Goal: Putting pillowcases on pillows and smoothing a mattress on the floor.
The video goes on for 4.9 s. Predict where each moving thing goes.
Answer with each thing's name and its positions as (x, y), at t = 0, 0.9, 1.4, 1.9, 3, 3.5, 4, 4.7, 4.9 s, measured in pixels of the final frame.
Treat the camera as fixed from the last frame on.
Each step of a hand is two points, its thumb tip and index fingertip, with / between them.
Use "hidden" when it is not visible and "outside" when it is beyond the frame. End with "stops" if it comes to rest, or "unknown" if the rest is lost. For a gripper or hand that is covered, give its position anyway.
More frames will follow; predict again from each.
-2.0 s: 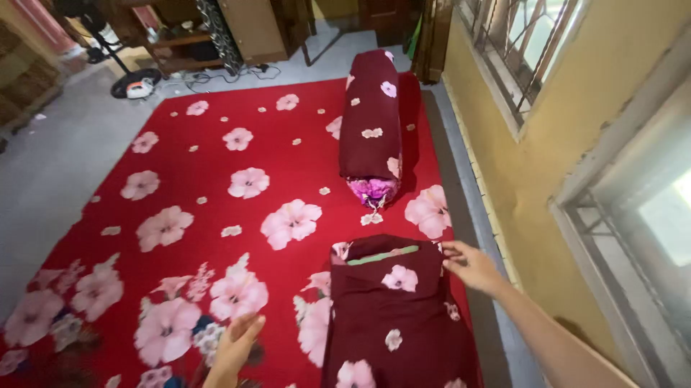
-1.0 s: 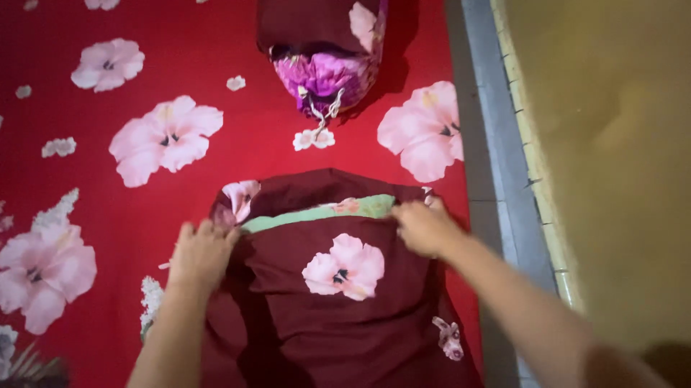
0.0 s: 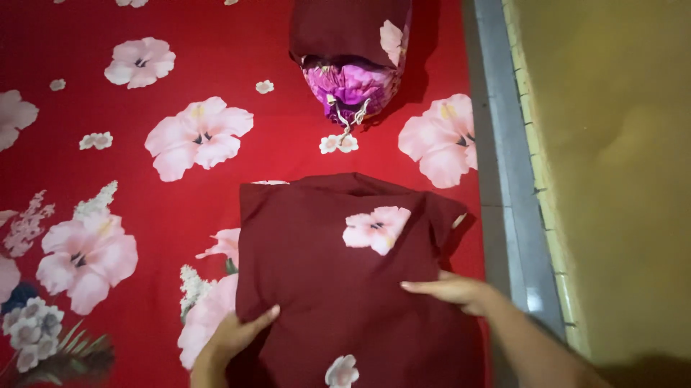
maroon pillow with pink flowers: (351, 339) (325, 324) (337, 352) outside outside outside outside hidden hidden
left hand: (277, 309)/(257, 302) outside outside outside unknown
right hand: (405, 286)/(407, 275) outside outside outside/(435, 354) unknown

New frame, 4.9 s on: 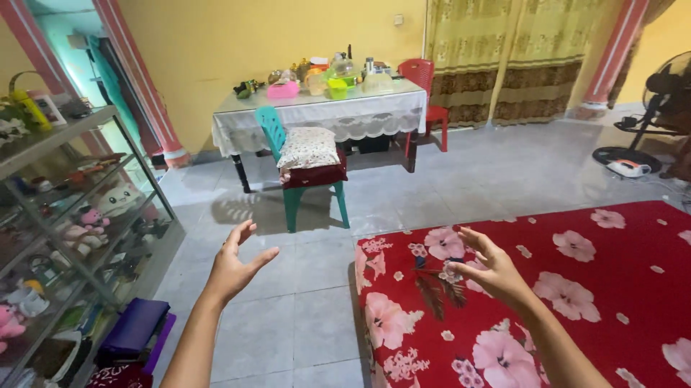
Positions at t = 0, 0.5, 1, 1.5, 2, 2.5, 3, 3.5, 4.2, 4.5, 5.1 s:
left hand: (275, 253)/(251, 222) (246, 229)/(226, 207) (198, 211)/(181, 193) (204, 197)/(188, 182) (230, 160)/(215, 147) (231, 147)/(218, 137) (224, 128)/(216, 119) (250, 119)/(245, 111) (289, 101)/(285, 97) (299, 101)/(295, 98) (306, 123)/(305, 120)
right hand: (451, 266)/(460, 228) (406, 238)/(417, 206) (349, 218)/(363, 192) (331, 185)/(344, 165) (333, 151)/(342, 135) (322, 143)/(331, 132) (310, 135)/(323, 127) (316, 119)/(326, 116) (327, 112)/(337, 110) (329, 116)/(339, 117) (338, 165)/(351, 177)

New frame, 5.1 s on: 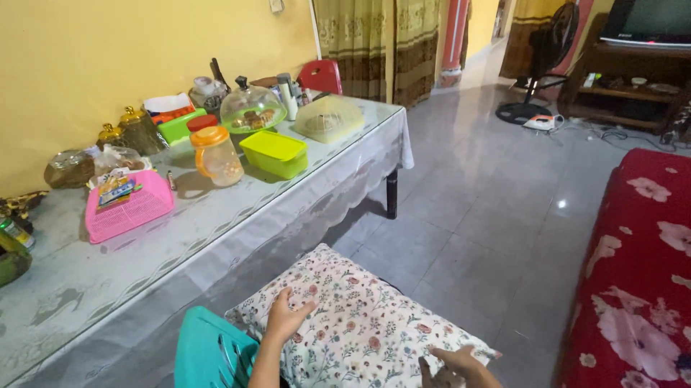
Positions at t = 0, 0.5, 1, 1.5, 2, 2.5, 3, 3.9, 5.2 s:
white floral pillow: (356, 329) (366, 329) (369, 333) (517, 306) outside outside outside hidden hidden
left hand: (316, 303)/(288, 288) (311, 302)/(285, 286) (319, 286)/(293, 260) (349, 270)/(324, 268) (550, 277)/(505, 289) outside outside unknown
right hand: (434, 348)/(464, 350) (434, 347)/(434, 349) (420, 287)/(426, 286) outside/(646, 231) unknown

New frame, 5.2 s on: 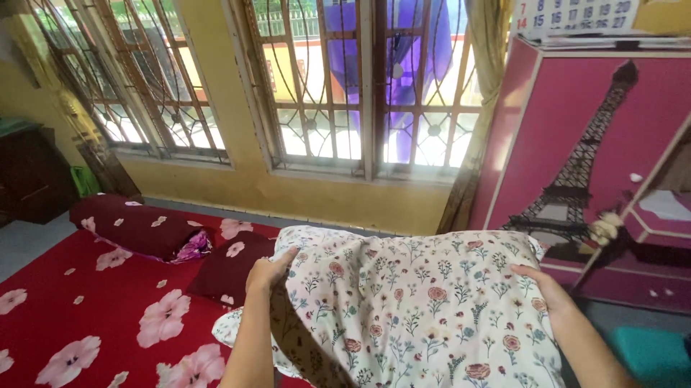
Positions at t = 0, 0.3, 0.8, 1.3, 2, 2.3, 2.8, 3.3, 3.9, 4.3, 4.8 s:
white floral pillow: (405, 313) (404, 275) (389, 237) (328, 212) (265, 190) (266, 189) (262, 199) (250, 185) (251, 209) (261, 227) (261, 227)
left hand: (297, 248)/(266, 258) (306, 226)/(286, 250) (302, 214)/(289, 238) (245, 195)/(238, 219) (194, 182)/(175, 207) (201, 196)/(194, 228) (205, 208)/(203, 239) (237, 206)/(244, 228) (286, 216)/(279, 234) (277, 207)/(270, 223) (262, 238)/(249, 255)
right hand: (512, 271)/(498, 272) (489, 219)/(478, 223) (443, 174)/(441, 177) (369, 147)/(366, 156) (281, 121)/(278, 126) (272, 119)/(269, 123) (257, 130)/(258, 135) (227, 118)/(225, 121) (200, 148)/(181, 145) (217, 168)/(208, 173) (237, 195)/(230, 199)

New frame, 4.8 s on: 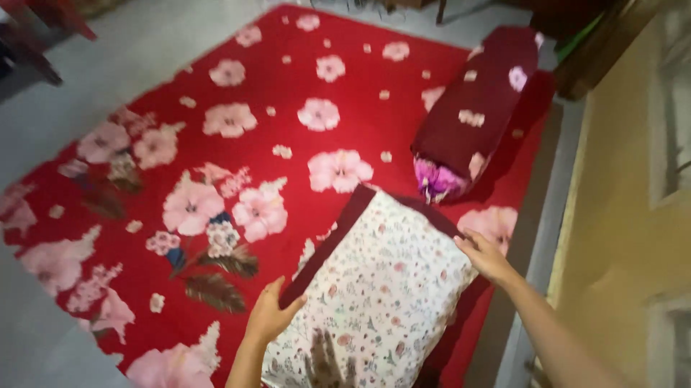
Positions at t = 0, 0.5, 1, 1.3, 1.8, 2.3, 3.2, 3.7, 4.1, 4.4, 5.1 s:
white floral pillow: (369, 296) (375, 293) (375, 294) (367, 290) (373, 285) (375, 291) (346, 321) (346, 321) hidden hidden hidden
left hand: (304, 300)/(281, 279) (319, 308)/(288, 300) (324, 285)/(309, 286) (311, 299)/(294, 292) (310, 312)/(273, 304) (306, 306)/(294, 300) (250, 273)/(219, 237) outside outside outside outside
right hand: (456, 240)/(461, 228) (423, 298)/(441, 312) (432, 268)/(446, 264) (421, 286)/(426, 289) (414, 288)/(425, 287) (432, 316)/(438, 312) (360, 257)/(380, 206) (219, 248)/(243, 177) outside/(9, 225) outside outside

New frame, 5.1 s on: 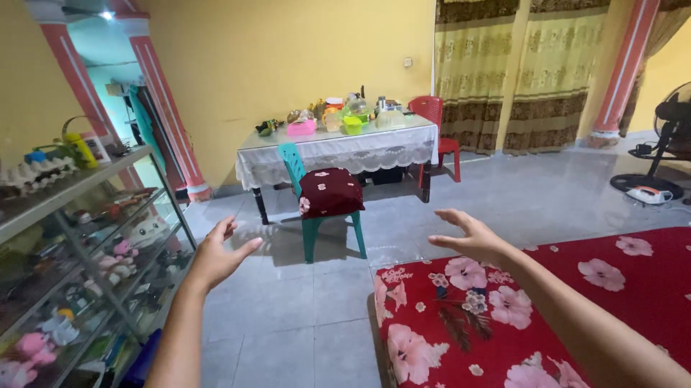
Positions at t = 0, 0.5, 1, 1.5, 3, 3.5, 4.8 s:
left hand: (258, 241)/(231, 215) (242, 203)/(223, 182) (230, 181)/(217, 160) (253, 150)/(238, 137) (262, 119)/(253, 112) (263, 110)/(254, 105) (288, 100)/(288, 95)
right hand: (431, 241)/(438, 212) (382, 196)/(393, 178) (353, 175)/(366, 162) (351, 135)/(359, 125) (336, 118)/(344, 114) (333, 111)/(337, 108) (340, 99)/(351, 98)

